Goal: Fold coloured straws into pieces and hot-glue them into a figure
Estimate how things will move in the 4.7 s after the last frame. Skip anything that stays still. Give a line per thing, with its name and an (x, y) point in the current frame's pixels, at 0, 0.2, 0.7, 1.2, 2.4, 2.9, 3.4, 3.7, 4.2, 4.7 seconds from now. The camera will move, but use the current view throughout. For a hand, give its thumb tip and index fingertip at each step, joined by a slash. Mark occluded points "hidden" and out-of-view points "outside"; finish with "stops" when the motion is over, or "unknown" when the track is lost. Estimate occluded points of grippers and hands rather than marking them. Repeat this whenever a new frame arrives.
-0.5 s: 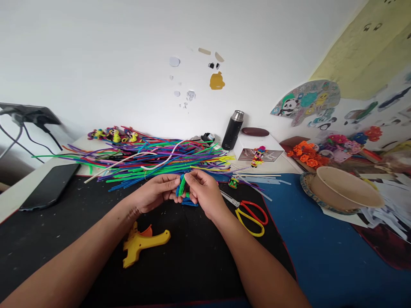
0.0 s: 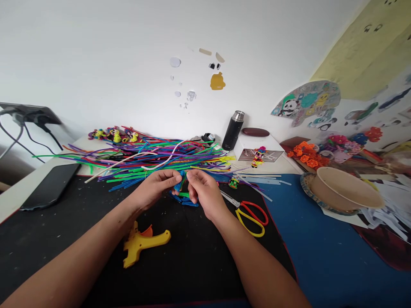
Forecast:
green and blue straw figure: (180, 183) (181, 182) (181, 184) (188, 178) (185, 181) (180, 176) (177, 170) (179, 171) stops
left hand: (184, 178)/(180, 187) (186, 180)/(182, 187) (183, 174)/(177, 189) (162, 157)/(163, 159) (185, 179)/(185, 175) (181, 175)/(184, 165) (174, 169)/(177, 160) (177, 171)/(179, 161) (175, 170)/(179, 163) (172, 170)/(174, 164)
right hand: (186, 171)/(186, 178) (184, 174)/(185, 178) (185, 175)/(186, 179) (192, 169)/(193, 174) (188, 171)/(190, 176) (190, 168)/(190, 174) (181, 175)/(183, 180) (179, 177)/(180, 182) (177, 181)/(179, 184) (177, 181)/(176, 183)

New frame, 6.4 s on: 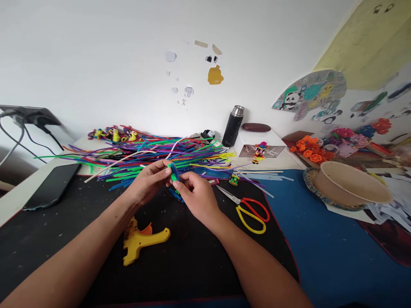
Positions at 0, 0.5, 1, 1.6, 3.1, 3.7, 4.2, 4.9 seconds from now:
green and blue straw figure: (173, 172) (173, 171) (172, 172) (173, 173) (173, 173) (173, 175) (176, 171) (159, 159)
left hand: (171, 170)/(172, 167) (171, 170)/(174, 168) (167, 167)/(175, 163) (168, 168)/(171, 168) (170, 168)/(174, 170) (171, 167)/(174, 172) (174, 171)/(175, 172) (154, 154)/(154, 160)

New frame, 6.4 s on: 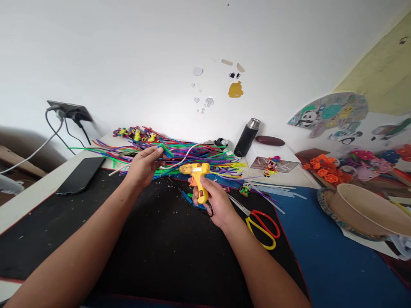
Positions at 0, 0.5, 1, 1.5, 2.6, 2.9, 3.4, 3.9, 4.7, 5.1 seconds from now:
yellow hot glue gun: (198, 177) (207, 175) stops
green and blue straw figure: (166, 152) (181, 165) (184, 169) (184, 169) (184, 168) (183, 167) (181, 166) (180, 164) (178, 162) (175, 160)
left hand: (164, 150)/(162, 153) (181, 164)/(179, 167) (183, 166)/(181, 170) (184, 168)/(182, 171) (184, 167)/(182, 167) (184, 166)/(181, 166) (181, 164)/(178, 165) (180, 162)/(177, 162) (177, 160)/(175, 162) (174, 157)/(173, 159)
right hand: (201, 175)/(191, 184) (203, 174)/(195, 180) (204, 173)/(199, 187) (203, 174)/(201, 190) stops

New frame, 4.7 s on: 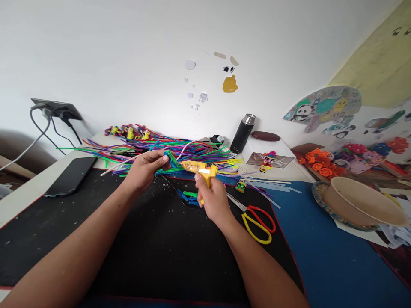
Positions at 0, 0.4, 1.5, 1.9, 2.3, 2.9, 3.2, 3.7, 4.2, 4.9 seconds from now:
yellow hot glue gun: (203, 175) (203, 175) (201, 176) (200, 177) (200, 176) (200, 176) (200, 176) (200, 176) (200, 176) (163, 211)
green and blue straw figure: (171, 160) (169, 158) (167, 155) (172, 160) (172, 160) (172, 161) (171, 158) (170, 158) (167, 155) (162, 152)
left hand: (170, 157)/(169, 160) (167, 155)/(167, 156) (167, 154)/(165, 158) (173, 158)/(170, 160) (173, 158)/(170, 160) (174, 158)/(171, 160) (170, 157)/(168, 160) (169, 155)/(167, 158) (165, 153)/(163, 157) (161, 150)/(159, 154)
right hand: (196, 173)/(199, 190) (195, 173)/(198, 190) (193, 175)/(195, 189) (192, 178)/(195, 192) (193, 176)/(199, 194) (193, 176)/(200, 194) (193, 176)/(199, 194) (193, 176)/(199, 194) (192, 177)/(199, 193) (154, 224)/(167, 211)

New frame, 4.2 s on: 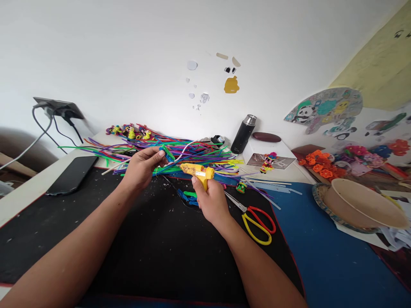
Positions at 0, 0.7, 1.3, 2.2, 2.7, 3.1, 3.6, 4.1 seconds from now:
yellow hot glue gun: (200, 176) (163, 211) (158, 228) stops
green and blue straw figure: (168, 155) (163, 152) (166, 154) (174, 160) (176, 164) (183, 170) (187, 176) (187, 177)
folded blue straw piece: (182, 196) (182, 196) (182, 196) (178, 194) (179, 187) (191, 174) stops
left hand: (166, 153)/(164, 156) (162, 150)/(160, 154) (164, 151)/(162, 155) (172, 158)/(172, 159) (176, 160)/(174, 163) (185, 169)/(181, 172) (189, 174)/(187, 176) (190, 176)/(187, 176)
right hand: (192, 177)/(199, 193) (155, 223)/(167, 211) (188, 189)/(188, 192) (185, 195)/(186, 196) (186, 190)/(186, 192) (195, 177)/(196, 182) stops

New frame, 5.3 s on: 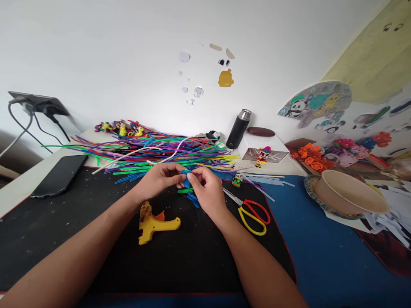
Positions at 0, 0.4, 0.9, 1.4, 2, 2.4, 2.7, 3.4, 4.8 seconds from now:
green and blue straw figure: (184, 179) (184, 179) (185, 179) (185, 179) (185, 170) (187, 171) (186, 172) (187, 174) (183, 173)
folded blue straw piece: (186, 180) (186, 180) (187, 180) (187, 180) (185, 169) (188, 172) (187, 173) (188, 174) (184, 173)
left hand: (189, 177)/(187, 177) (189, 178)/(188, 177) (188, 178)/(190, 171) (189, 178)/(190, 174) (186, 170)/(182, 164) (188, 172)/(186, 163) (187, 172)/(187, 169) (186, 170)/(185, 171) (182, 166)/(184, 170)
right hand: (189, 174)/(191, 178) (190, 174)/(192, 180) (188, 175)/(191, 180) (187, 174)/(190, 179) (192, 167)/(189, 174) (187, 174)/(190, 173) (186, 175)/(189, 173) (185, 175)/(185, 177) (186, 174)/(183, 182)

